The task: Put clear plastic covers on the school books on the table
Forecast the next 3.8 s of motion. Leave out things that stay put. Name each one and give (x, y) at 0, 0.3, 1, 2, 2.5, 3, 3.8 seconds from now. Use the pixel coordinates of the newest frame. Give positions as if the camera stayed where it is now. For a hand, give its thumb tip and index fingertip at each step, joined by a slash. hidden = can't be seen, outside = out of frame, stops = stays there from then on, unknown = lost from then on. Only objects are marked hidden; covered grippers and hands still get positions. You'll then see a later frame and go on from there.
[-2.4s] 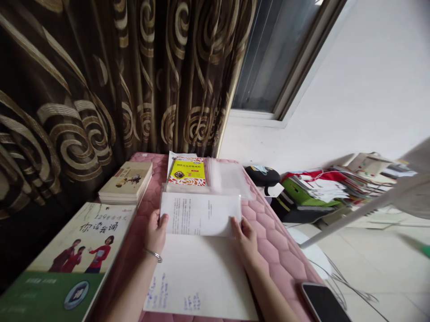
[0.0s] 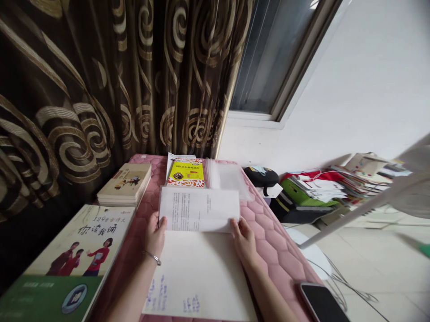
open school book with white pages: (200, 245) (199, 245) (200, 245) (200, 250) (198, 249) (195, 277) (196, 274)
clear plastic book cover: (200, 209) (199, 209) (200, 210) (196, 212) (196, 220) (195, 230) (196, 228)
left hand: (168, 216)/(165, 214) (168, 216)/(165, 213) (166, 216)/(164, 214) (196, 267)/(199, 255) (203, 311)/(207, 290) unknown
right hand: (232, 220)/(229, 222) (231, 220)/(229, 222) (232, 220)/(234, 227) (224, 208)/(224, 213) unknown

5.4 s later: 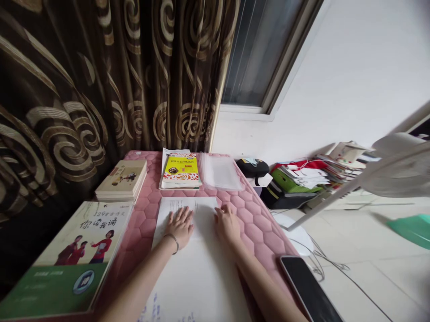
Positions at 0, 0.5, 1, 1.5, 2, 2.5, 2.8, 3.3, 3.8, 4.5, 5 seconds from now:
left hand: (191, 225)/(192, 211) (177, 218)/(170, 207) (195, 209)/(190, 198) (179, 209)/(181, 198) (181, 206)/(176, 196) (186, 207)/(186, 196) (194, 210)/(192, 199) (177, 209)/(180, 200) (182, 207)/(176, 198) (178, 208)/(176, 199) (178, 207)/(175, 198)
right hand: (216, 214)/(213, 208) (198, 225)/(200, 213) (198, 226)/(199, 213) (181, 208)/(184, 199) (202, 204)/(208, 196) unknown

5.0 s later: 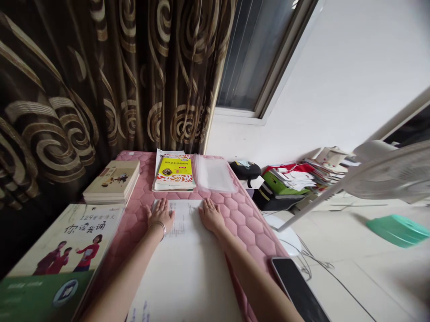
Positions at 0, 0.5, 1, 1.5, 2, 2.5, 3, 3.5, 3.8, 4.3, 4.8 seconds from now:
left hand: (172, 210)/(169, 200) (160, 228)/(157, 220) (159, 232)/(157, 222) (159, 233)/(156, 224) (160, 232)/(156, 223) (159, 231)/(156, 224) (159, 232)/(156, 223) (159, 230)/(156, 222) (162, 232)/(162, 223) (217, 234)/(211, 218) (216, 236)/(212, 219)
right hand: (200, 208)/(204, 200) (199, 209)/(203, 200) (152, 208)/(162, 202) (151, 214)/(159, 207) (154, 201)/(163, 200) (153, 217)/(160, 217) (155, 198)/(160, 198) (192, 230)/(188, 220) (208, 230)/(203, 221) (214, 219)/(210, 219) (208, 198)/(214, 200)

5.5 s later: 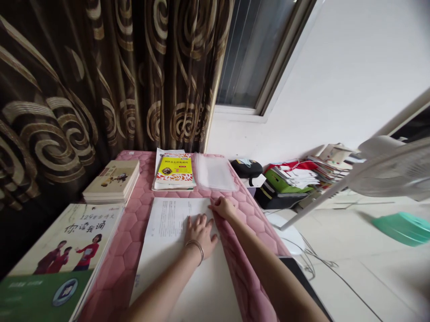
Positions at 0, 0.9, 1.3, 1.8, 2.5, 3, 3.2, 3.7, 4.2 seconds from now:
open school book with white pages: (184, 255) (184, 255) (184, 255) (184, 255) (184, 255) (184, 255) (184, 255) (183, 255) (194, 251)
left hand: (217, 235)/(213, 219) (217, 235)/(213, 219) (209, 231)/(206, 216) (175, 212)/(174, 201) (166, 209)/(161, 199) (163, 213)/(156, 201) (189, 260)/(195, 244) (202, 314)/(208, 304) (175, 294)/(182, 292)
right hand: (210, 206)/(216, 205) (210, 202)/(216, 204) (204, 201)/(204, 195) (197, 211)/(200, 201) (192, 207)/(198, 199) (197, 208)/(204, 199) (195, 208)/(193, 200) (177, 209)/(180, 193) unknown

